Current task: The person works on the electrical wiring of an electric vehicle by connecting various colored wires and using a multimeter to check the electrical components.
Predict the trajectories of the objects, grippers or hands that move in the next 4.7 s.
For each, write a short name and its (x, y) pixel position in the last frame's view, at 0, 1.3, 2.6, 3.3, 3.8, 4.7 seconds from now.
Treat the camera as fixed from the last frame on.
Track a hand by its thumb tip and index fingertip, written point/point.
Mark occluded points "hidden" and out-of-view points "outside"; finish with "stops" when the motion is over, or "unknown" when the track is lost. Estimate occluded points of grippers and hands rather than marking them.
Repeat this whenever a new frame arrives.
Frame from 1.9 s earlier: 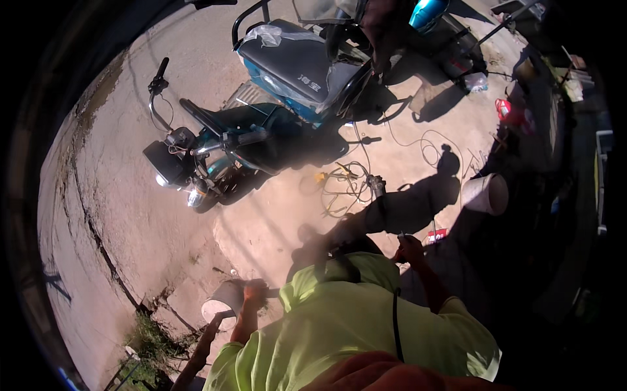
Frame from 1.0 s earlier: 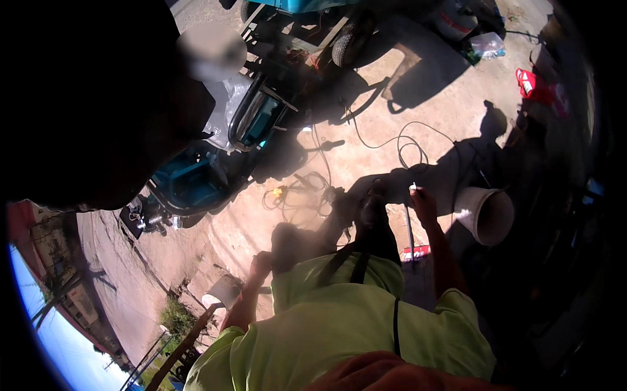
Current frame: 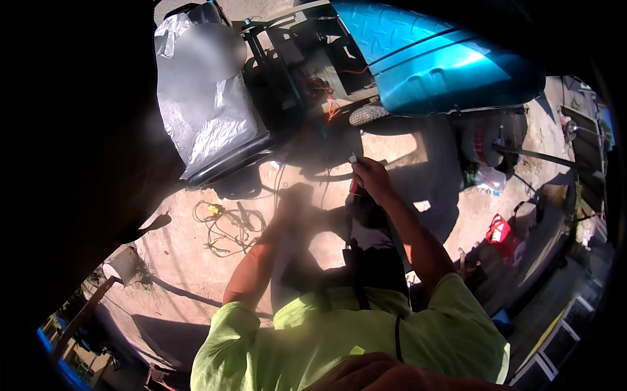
red and black buzzer with wire lead: (356, 186) (350, 100) (345, 95) hidden hidden hidden
multicolored wire bundle with connectors: (317, 90) (307, 74) (311, 70) (312, 73) stops
left hand: (308, 194)/(310, 191) (297, 71)/(291, 70) (305, 68)/(303, 65) stops
right hand: (355, 165)/(352, 168) (343, 88)/(337, 83) (338, 74)/(333, 71) (319, 65)/(312, 63) (313, 68)/(309, 66) (311, 66)/(305, 64)

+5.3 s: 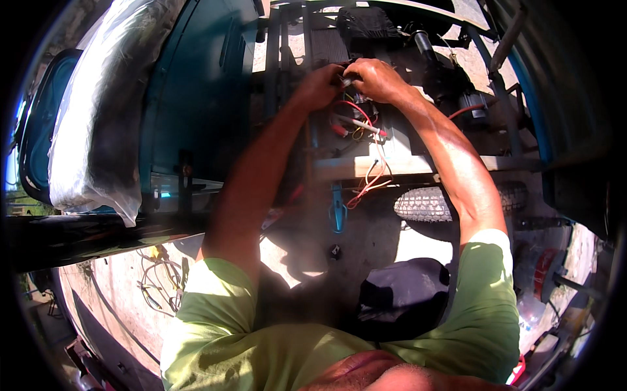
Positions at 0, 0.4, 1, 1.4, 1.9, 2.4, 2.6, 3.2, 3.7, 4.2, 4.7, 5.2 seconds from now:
red and black buzzer with wire lead: hidden hidden (397, 75) (397, 79) (397, 80) (394, 77) (403, 82) (395, 89) (395, 98) stops
left hand: (344, 88)/(344, 74) (344, 89)/(344, 74) (340, 88)/(340, 86) (338, 86)/(340, 86) (340, 84)/(338, 81) stops
right hand: (357, 80)/(348, 75) (355, 81)/(344, 74) (356, 82)/(348, 74) (355, 84)/(348, 76) (355, 83)/(349, 75) (352, 87)/(348, 81) (354, 86)/(353, 81) (359, 100)/(351, 86) (362, 131)/(359, 122) stops

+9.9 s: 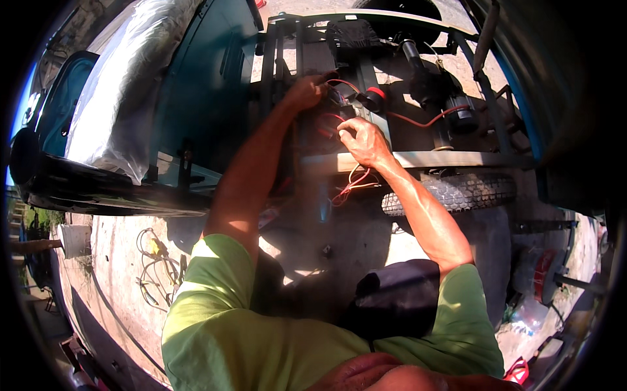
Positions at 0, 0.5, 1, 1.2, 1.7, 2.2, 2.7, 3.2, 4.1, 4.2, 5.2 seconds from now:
red and black buzzer with wire lead: (373, 99) (373, 99) (373, 99) (373, 99) (373, 99) (373, 99) (373, 98) (370, 100) (363, 109) (363, 110) hidden
left hand: (329, 85)/(329, 82) (329, 82)/(328, 84) (326, 84)/(326, 89) (326, 86)/(327, 88) (324, 86)/(324, 88) (326, 90)/(325, 88) (323, 84)/(324, 87) (308, 81)/(307, 79) (310, 84)/(313, 81) (310, 84)/(313, 80) (309, 119)/(309, 112)
right hand: (343, 133)/(343, 129) (343, 132)/(343, 128) (344, 132)/(342, 129) (343, 132)/(342, 129) (343, 132)/(343, 129) (344, 132)/(344, 129) (343, 132)/(342, 129) (343, 132)/(342, 128) (345, 131)/(343, 127) (345, 130)/(343, 127) (347, 92)/(347, 88)

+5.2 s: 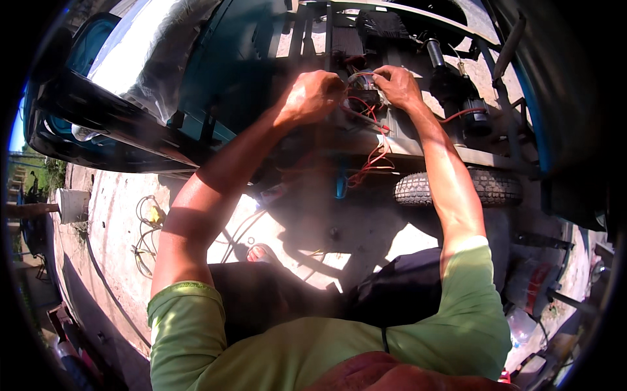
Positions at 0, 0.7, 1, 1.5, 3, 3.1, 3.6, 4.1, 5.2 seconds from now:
small gray metal controller box: hidden hidden hidden hidden hidden hidden (371, 75) (379, 73) (386, 70)
left hand: (339, 94)/(340, 88) (355, 108)/(349, 87) (334, 78)/(325, 63) (339, 81)/(326, 65) (334, 92)/(324, 78) (334, 92)/(323, 78) (340, 99)/(330, 84) (339, 103)/(333, 87) (342, 107)/(339, 99)
right hand: (375, 77)/(375, 74) (349, 90)/(339, 93) (365, 90)/(373, 78) (352, 99)/(363, 80) (369, 85)/(362, 69) (369, 85)/(362, 68) (374, 83)/(371, 68) (386, 81)/(382, 61) (386, 77)/(393, 58)

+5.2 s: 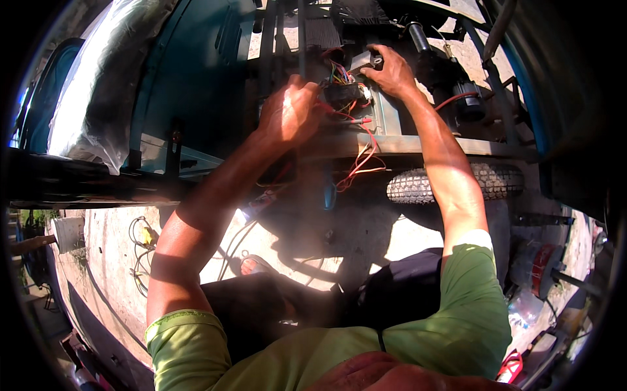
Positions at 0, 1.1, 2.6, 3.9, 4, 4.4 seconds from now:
multicolored wire bundle with connectors: (340, 75) (344, 74) (330, 78) (326, 80) (327, 78) (334, 81)
small gray metal controller box: (364, 62) (379, 51) (347, 59) stops
left hand: (319, 109)/(315, 100) (311, 69)/(309, 63) (304, 86)/(296, 82) (296, 74)/(296, 65) (300, 75)/(303, 66) (317, 76)/(313, 70)
right hand: (366, 69)/(372, 47) (370, 53)/(386, 35) (323, 89)/(339, 74) (328, 70)/(330, 74) stops

